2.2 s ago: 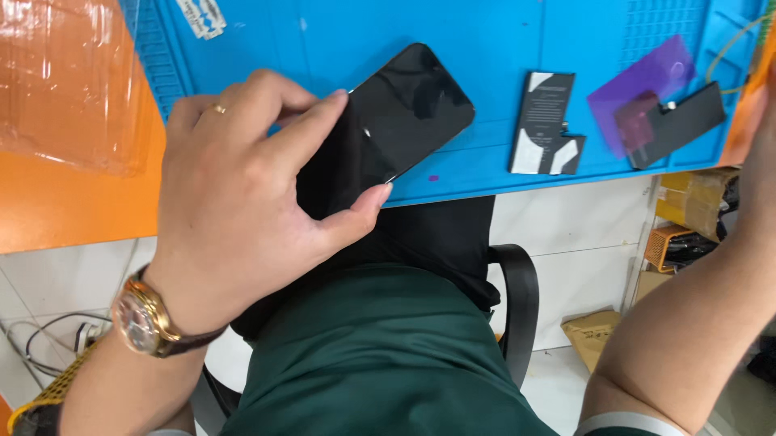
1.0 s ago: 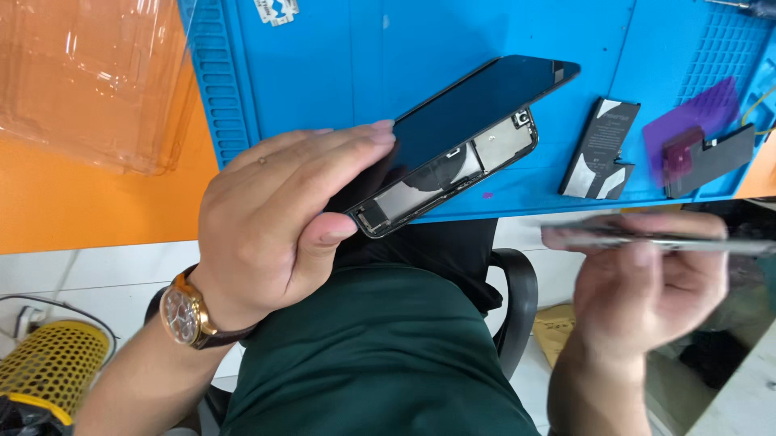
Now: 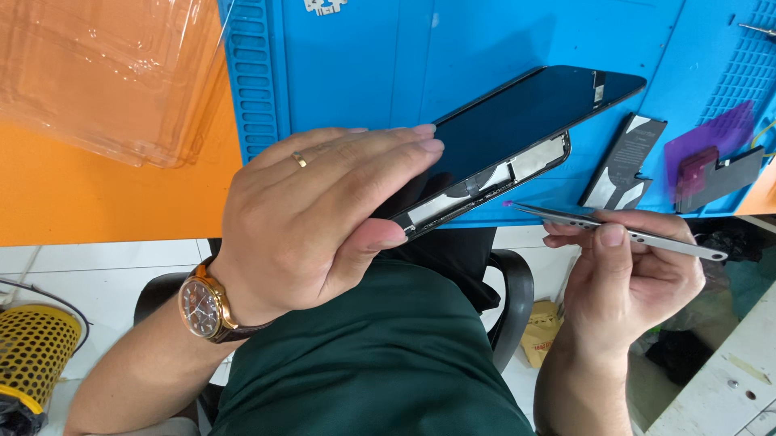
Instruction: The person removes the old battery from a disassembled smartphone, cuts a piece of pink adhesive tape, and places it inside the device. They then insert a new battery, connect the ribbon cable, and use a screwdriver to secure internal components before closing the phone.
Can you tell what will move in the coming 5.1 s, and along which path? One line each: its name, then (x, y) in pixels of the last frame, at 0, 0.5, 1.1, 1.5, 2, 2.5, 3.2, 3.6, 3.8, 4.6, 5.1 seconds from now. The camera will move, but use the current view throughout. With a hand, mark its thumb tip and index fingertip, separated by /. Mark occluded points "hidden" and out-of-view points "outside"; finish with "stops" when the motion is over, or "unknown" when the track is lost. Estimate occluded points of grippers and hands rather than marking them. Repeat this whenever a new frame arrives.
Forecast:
metal tweezers: (622, 231) (661, 254) (490, 310) (491, 303) (589, 278) (614, 263) (615, 257) (606, 265) (602, 267) (598, 270) (595, 271)
small piece of pink tape: (508, 203) (530, 213) hidden hidden hidden (481, 186) stops
left hand: (400, 238)/(429, 150) (405, 237)/(433, 151) (420, 244)/(438, 154) (415, 247)/(436, 155) (452, 235)/(467, 198) (446, 199)/(441, 176) (465, 176)/(433, 155) (469, 175)/(442, 144) (470, 173)/(444, 141) (465, 173)/(448, 140) (462, 171)/(451, 144)
right hand: (612, 225)/(606, 218) (652, 252)/(651, 235) (470, 289)/(483, 280) (470, 286)/(482, 273) (559, 260)/(574, 244) (575, 259)/(585, 228) (556, 245)/(566, 222) (574, 255)/(565, 238) (565, 254)/(560, 239) (559, 258)/(551, 242) (552, 252)/(548, 238)

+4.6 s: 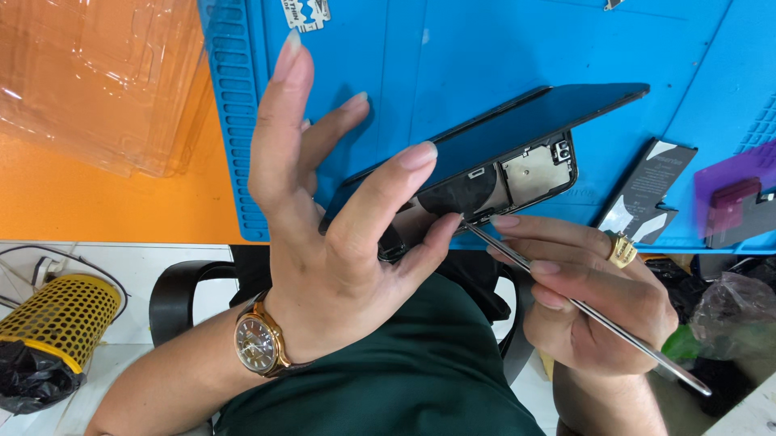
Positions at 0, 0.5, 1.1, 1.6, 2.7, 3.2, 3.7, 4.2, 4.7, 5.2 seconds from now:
metal tweezers: (586, 309) (583, 310) (579, 316) (579, 315) (575, 323) (560, 327) (574, 330) (610, 269) (609, 236) (607, 233)
left hand: (457, 189)/(417, 163) (452, 187)/(420, 167) (458, 187)/(416, 158) (456, 189)/(420, 159) (451, 191)/(421, 152) (454, 190)/(423, 152) (449, 187)/(425, 154) (436, 200)/(432, 158) (449, 189)/(427, 153) (452, 189)/(429, 158)
right hand: (544, 291)/(539, 272) (537, 284)/(536, 268) (534, 288)/(541, 275) (530, 283)/(539, 273) (527, 294)/(535, 274) (512, 299)/(524, 286) (527, 297)/(534, 280) (559, 253)/(570, 241) (573, 226)/(575, 213) (573, 221)/(576, 211)

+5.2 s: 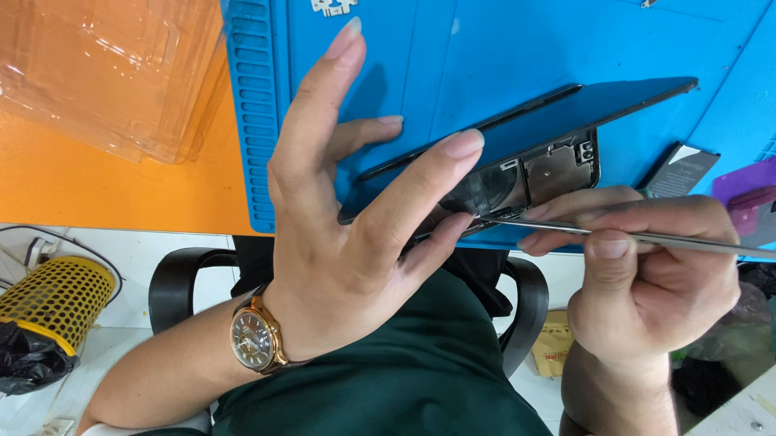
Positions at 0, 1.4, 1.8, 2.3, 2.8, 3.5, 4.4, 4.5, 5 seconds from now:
black smartphone with loose screen: (514, 150) (509, 157) (514, 152) (510, 153) (518, 151) (525, 167) (521, 170) stops
metal tweezers: (639, 237) (642, 208) (637, 206) (635, 206) (637, 255) (508, 299) (518, 303) (519, 303) (522, 298)
left hand: (471, 185)/(460, 153) (457, 251)/(468, 180) (455, 237)/(464, 178) (461, 202)/(464, 182) (459, 189)/(479, 181) (468, 233)/(477, 212) (475, 241)/(471, 211) (474, 242)/(470, 212) (474, 240)/(465, 214)
right hand: (605, 225)/(604, 214) (617, 195)/(618, 189) (612, 194)/(620, 184) (609, 191)/(611, 184) (604, 245)/(610, 224) (489, 320)/(499, 294) (484, 317)/(502, 296) (483, 315)/(502, 290) (489, 314)/(515, 289)

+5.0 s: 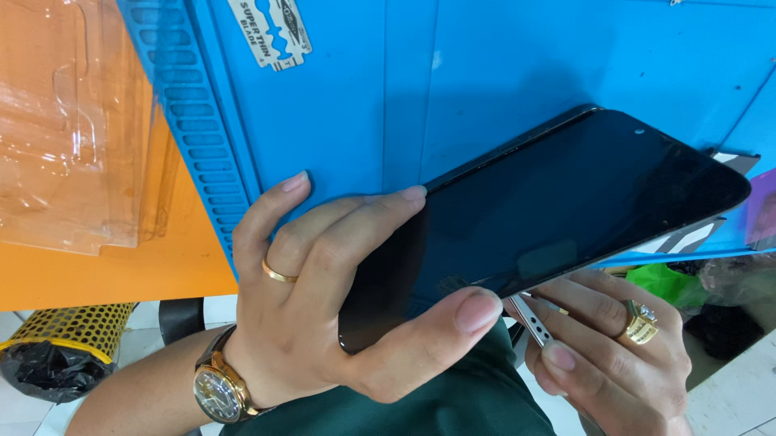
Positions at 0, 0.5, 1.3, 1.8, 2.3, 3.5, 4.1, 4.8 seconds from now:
black smartphone with loose screen: (537, 220) (537, 221) (523, 220) (523, 219) (529, 224) (523, 219) (524, 206) (523, 202)
metal tweezers: (547, 343) (546, 340) (513, 352) (515, 361) (502, 352) (492, 346) (498, 342) (499, 344)
left hand: (489, 292)/(477, 290) (488, 290)/(479, 291) (488, 256)/(467, 262) (473, 254)/(461, 266) (456, 264)/(471, 289) (473, 266)/(468, 276) (472, 267)/(456, 261) (462, 268)/(449, 255)
right hand: (510, 355)/(539, 339) (515, 356)/(537, 339) (491, 378)/(500, 353) (495, 380)/(495, 343) (476, 390)/(490, 360) (455, 377)/(473, 353) (467, 379)/(480, 352) (470, 378)/(480, 353)

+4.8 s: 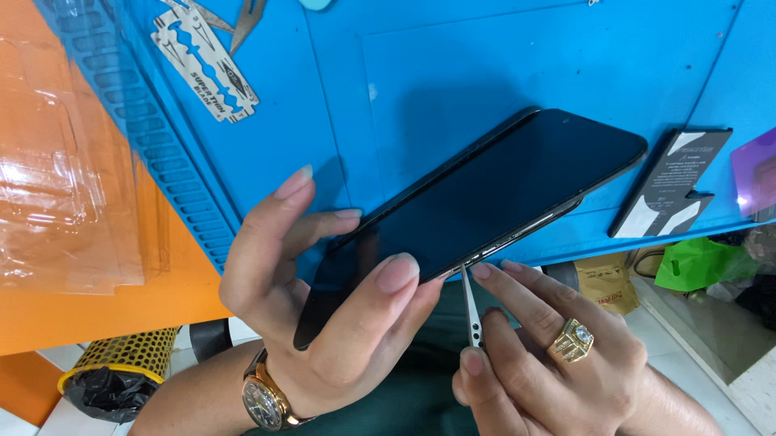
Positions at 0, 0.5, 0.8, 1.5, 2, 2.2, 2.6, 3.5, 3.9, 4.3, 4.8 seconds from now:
black smartphone with loose screen: (473, 208) (472, 211) (471, 212) (469, 211) (470, 212) (470, 212) (467, 208) (456, 205) (464, 205) (471, 202) (455, 238)
metal tweezers: (477, 342) (475, 341) (476, 339) (474, 339) (484, 344) (545, 347) (647, 312) (644, 302) (593, 347) (651, 324) (560, 318)
left hand: (431, 273)/(400, 267) (433, 264)/(403, 273) (435, 255)/(402, 269) (437, 261)/(400, 266) (439, 253)/(403, 267) (438, 240)/(399, 268) (449, 262)/(384, 259) (453, 269)/(349, 254) (446, 278)/(368, 261) (447, 263)/(399, 250) (446, 244)/(439, 250)
right hand: (451, 376)/(459, 352) (449, 372)/(464, 359) (445, 374)/(460, 357) (443, 372)/(462, 360) (458, 383)/(473, 358) (520, 341)/(536, 364) (638, 277)/(649, 282) (652, 290)/(601, 249) (591, 374)/(629, 356) (667, 329)/(684, 311) (514, 289)/(495, 255)

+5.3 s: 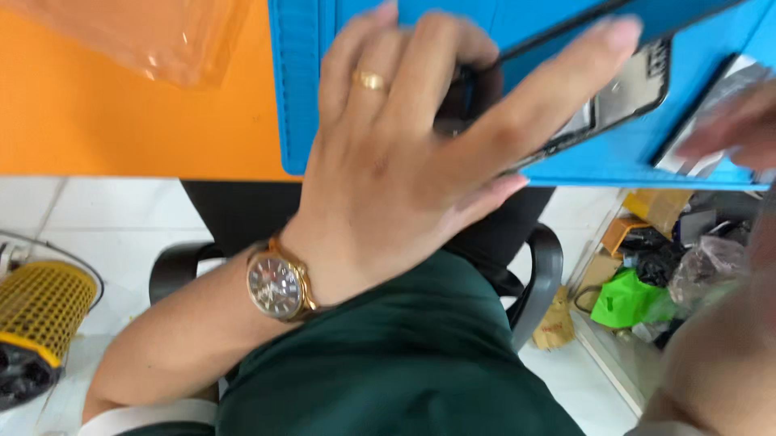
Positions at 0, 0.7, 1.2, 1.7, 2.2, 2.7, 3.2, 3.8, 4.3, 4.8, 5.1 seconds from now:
black smartphone with loose screen: (570, 67) (631, 38) (617, 42) (606, 48) (617, 50) (604, 79) (600, 85) stops
metal tweezers: (659, 199) (714, 174) (691, 159) (701, 156) (691, 236) (625, 231) (571, 222) (565, 222) (569, 215) stops
left hand: (528, 103)/(589, 57) (562, 97)/(604, 69) (533, 83)/(574, 49) (538, 105)/(567, 41) (521, 128)/(582, 73) (535, 169)/(558, 114) (538, 177)/(553, 125) (536, 179)/(554, 131) (535, 180)/(554, 131) (533, 182)/(545, 122) (531, 180)/(551, 128)
right hand: (747, 214)/(714, 150) (643, 167)/(619, 171) (646, 164)/(646, 142) (653, 145)/(624, 149) (612, 226)/(651, 193) (564, 239)/(593, 201) (527, 248)/(560, 221) (519, 259)/(562, 221) (524, 252)/(566, 214) (530, 243)/(573, 210) (531, 241)/(565, 219)

